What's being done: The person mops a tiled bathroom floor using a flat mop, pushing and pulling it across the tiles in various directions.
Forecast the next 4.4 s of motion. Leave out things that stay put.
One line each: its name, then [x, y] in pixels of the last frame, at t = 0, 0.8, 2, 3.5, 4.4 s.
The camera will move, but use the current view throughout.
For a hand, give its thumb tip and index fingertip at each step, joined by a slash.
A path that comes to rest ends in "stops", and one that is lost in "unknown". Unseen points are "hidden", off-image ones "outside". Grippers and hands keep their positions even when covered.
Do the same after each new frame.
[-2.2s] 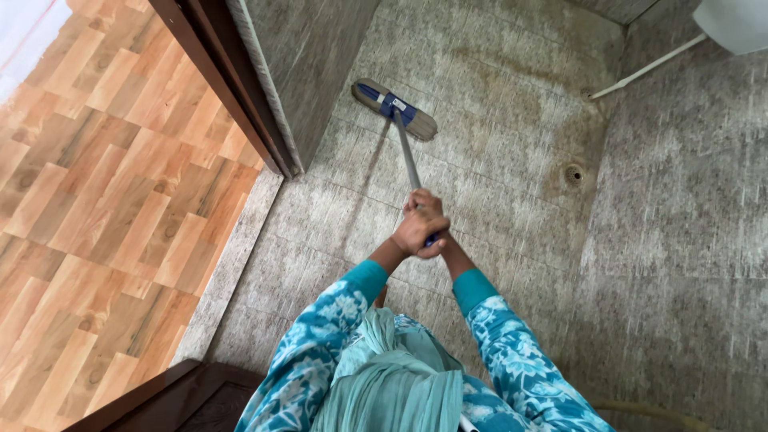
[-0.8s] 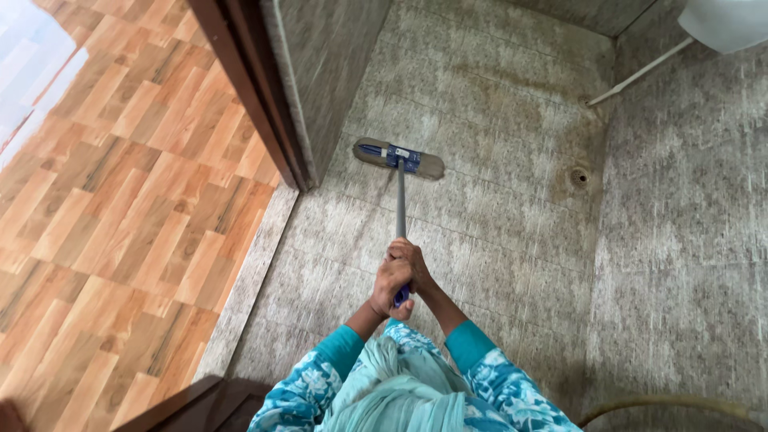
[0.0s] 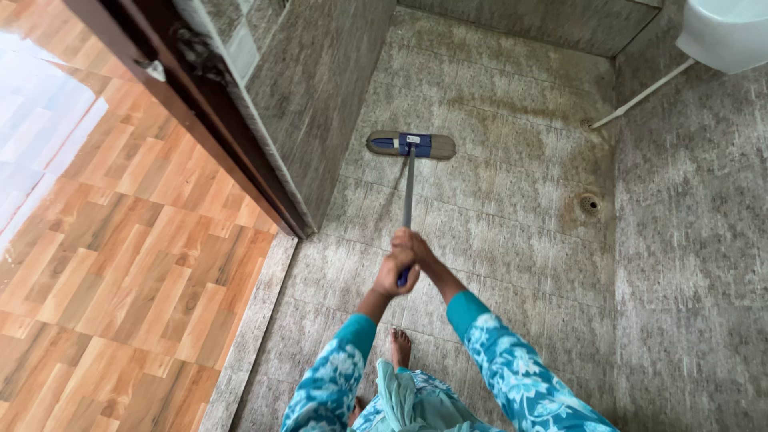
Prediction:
blue and grey flat mop: [409, 188] [414, 275] [419, 230] [424, 194] [435, 211]
left hand: [416, 269]/[413, 266] [443, 399]/[439, 377] [441, 328]/[437, 305] [465, 287]/[461, 263] [463, 297]/[457, 287]
right hand: [388, 255]/[392, 248] [403, 338]/[410, 333] [412, 291]/[416, 280] [442, 234]/[433, 235] [416, 273]/[423, 273]

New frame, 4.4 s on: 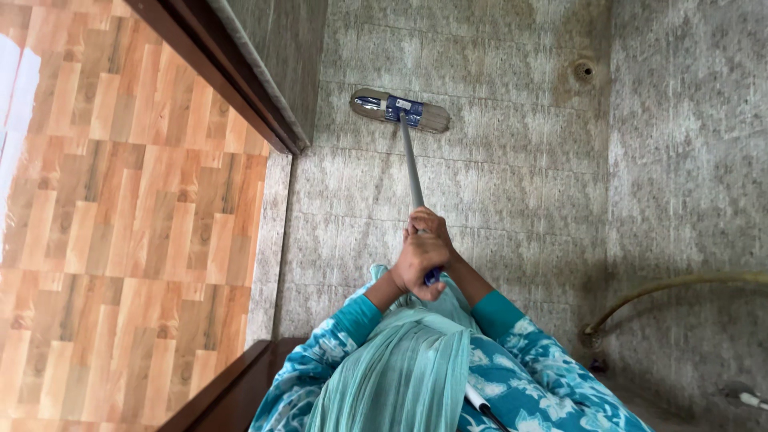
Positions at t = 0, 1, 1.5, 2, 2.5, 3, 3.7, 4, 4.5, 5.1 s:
blue and grey flat mop: [410, 162] [425, 21] [409, 9] outside outside [466, 28] outside outside outside [524, 22]
left hand: [446, 283]/[442, 266] [452, 148]/[443, 137] [441, 145]/[437, 130] [423, 44]/[417, 35] [446, 84]/[439, 74] [489, 174]/[485, 151] [477, 103]/[475, 88] [483, 70]/[482, 52] [493, 121]/[496, 105] [523, 170]/[523, 150]
right hand: [405, 226]/[413, 225] [415, 120]/[423, 115] [408, 112]/[412, 111] [392, 41]/[393, 36] [419, 56]/[416, 60] [449, 111]/[455, 117] [444, 59]/[449, 71] [449, 37]/[457, 41] [465, 86]/[470, 87] [481, 110]/[493, 118]

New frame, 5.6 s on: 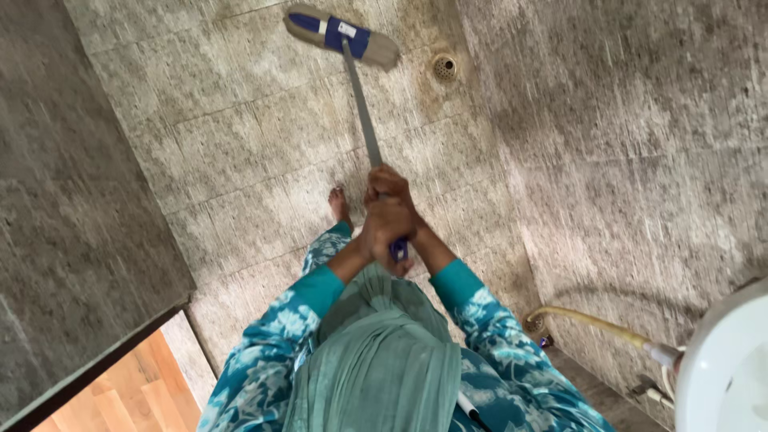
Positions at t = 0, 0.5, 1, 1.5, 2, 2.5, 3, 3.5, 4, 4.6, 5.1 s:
blue and grey flat mop: [362, 108] outside [372, 8] [375, 80] [395, 154] [400, 94] [385, 182] [376, 221] [389, 191] [398, 149] [393, 209]
left hand: [416, 259]/[406, 237] [400, 124]/[397, 91] [391, 156]/[388, 128] [405, 208]/[401, 189] [413, 296]/[407, 278] [413, 200]/[407, 191] [391, 295]/[384, 278] [392, 346]/[383, 325] [404, 324]/[396, 307] [406, 262]/[402, 247] [406, 333]/[399, 313]
right hand: [367, 196]/[378, 195] [372, 79]/[374, 78] [366, 100]/[368, 98] [383, 157]/[371, 152] [380, 232]/[388, 231] [382, 163]/[390, 158] [366, 238]/[372, 231] [363, 273]/[372, 274] [369, 252]/[384, 260] [381, 209]/[390, 209] [370, 255]/[391, 265]

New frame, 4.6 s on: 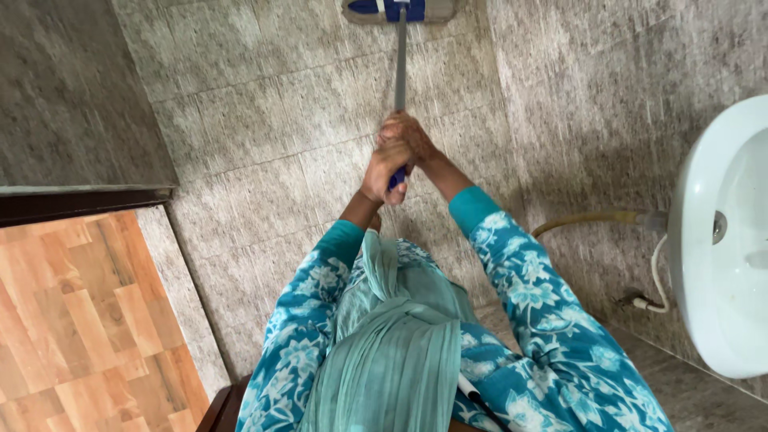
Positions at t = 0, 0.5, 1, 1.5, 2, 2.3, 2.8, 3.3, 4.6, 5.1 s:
blue and grey flat mop: [401, 64] [395, 128] [400, 145] [414, 78] [421, 81] [409, 126] [405, 180] [419, 113] [325, 194] [305, 111]
left hand: [408, 179]/[402, 170] [405, 251]/[397, 235] [420, 292]/[411, 266] [409, 203]/[405, 190] [420, 198]/[409, 186] [414, 247]/[406, 227] [404, 343]/[396, 313] [424, 245]/[415, 224] [418, 324]/[394, 303] [397, 225]/[378, 210]
right hand: [378, 140]/[387, 141] [366, 184]/[388, 195] [380, 204]/[395, 219] [381, 159]/[395, 161] [388, 150]/[397, 156] [380, 178]/[393, 189] [375, 236]/[387, 249] [395, 178]/[406, 184] [346, 255]/[363, 254] [340, 184]/[355, 176]

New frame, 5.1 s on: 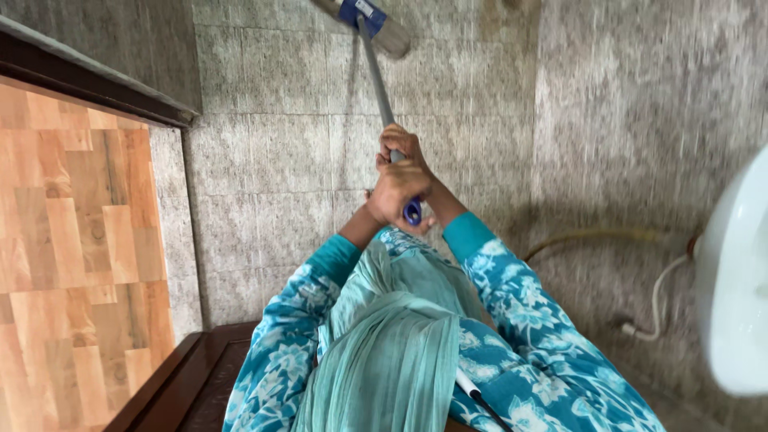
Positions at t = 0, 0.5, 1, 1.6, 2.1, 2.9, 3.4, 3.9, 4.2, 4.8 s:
blue and grey flat mop: [374, 73] [379, 37] [355, 124] [352, 101] outside [325, 142] [332, 217] [318, 135] [308, 74] [309, 107]
left hand: [432, 217]/[418, 197] [432, 173]/[420, 166] [418, 239]/[400, 234] [446, 241]/[426, 232] [417, 135]/[408, 127] [402, 247]/[390, 247] [417, 323]/[405, 322] [423, 226]/[405, 227] [402, 178]/[387, 179] [384, 218]/[379, 221]
right hand: [377, 157]/[394, 154] [385, 126]/[397, 123] [360, 181]/[373, 182] [375, 182]/[390, 182] [356, 98]/[364, 89] [349, 199]/[358, 193] [365, 256]/[370, 247] [367, 188]/[374, 179] [353, 148]/[359, 138] [347, 178]/[352, 167]

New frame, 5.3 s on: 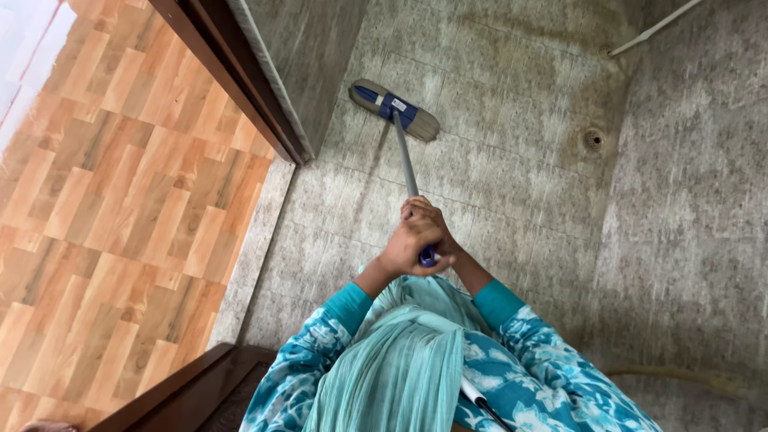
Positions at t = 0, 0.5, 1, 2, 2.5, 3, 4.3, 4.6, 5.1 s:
blue and grey flat mop: [406, 155] [421, 133] [438, 29] [431, 116] [419, 199] [421, 160] [423, 182] [436, 144] [443, 88]
left hand: [449, 262]/[435, 249] [449, 245]/[446, 233] [448, 89]/[446, 73] [453, 195]/[450, 189] [451, 314]/[444, 295] [447, 263]/[440, 247] [444, 286]/[435, 269] [450, 245]/[442, 231] [469, 155]/[463, 153]
right hand: [407, 224]/[410, 222] [410, 206]/[418, 203] [412, 86]/[425, 88] [411, 170]/[414, 167] [412, 261]/[414, 259] [414, 218]/[414, 222] [409, 250]/[419, 237] [418, 219]/[426, 205] [433, 161]/[435, 146]

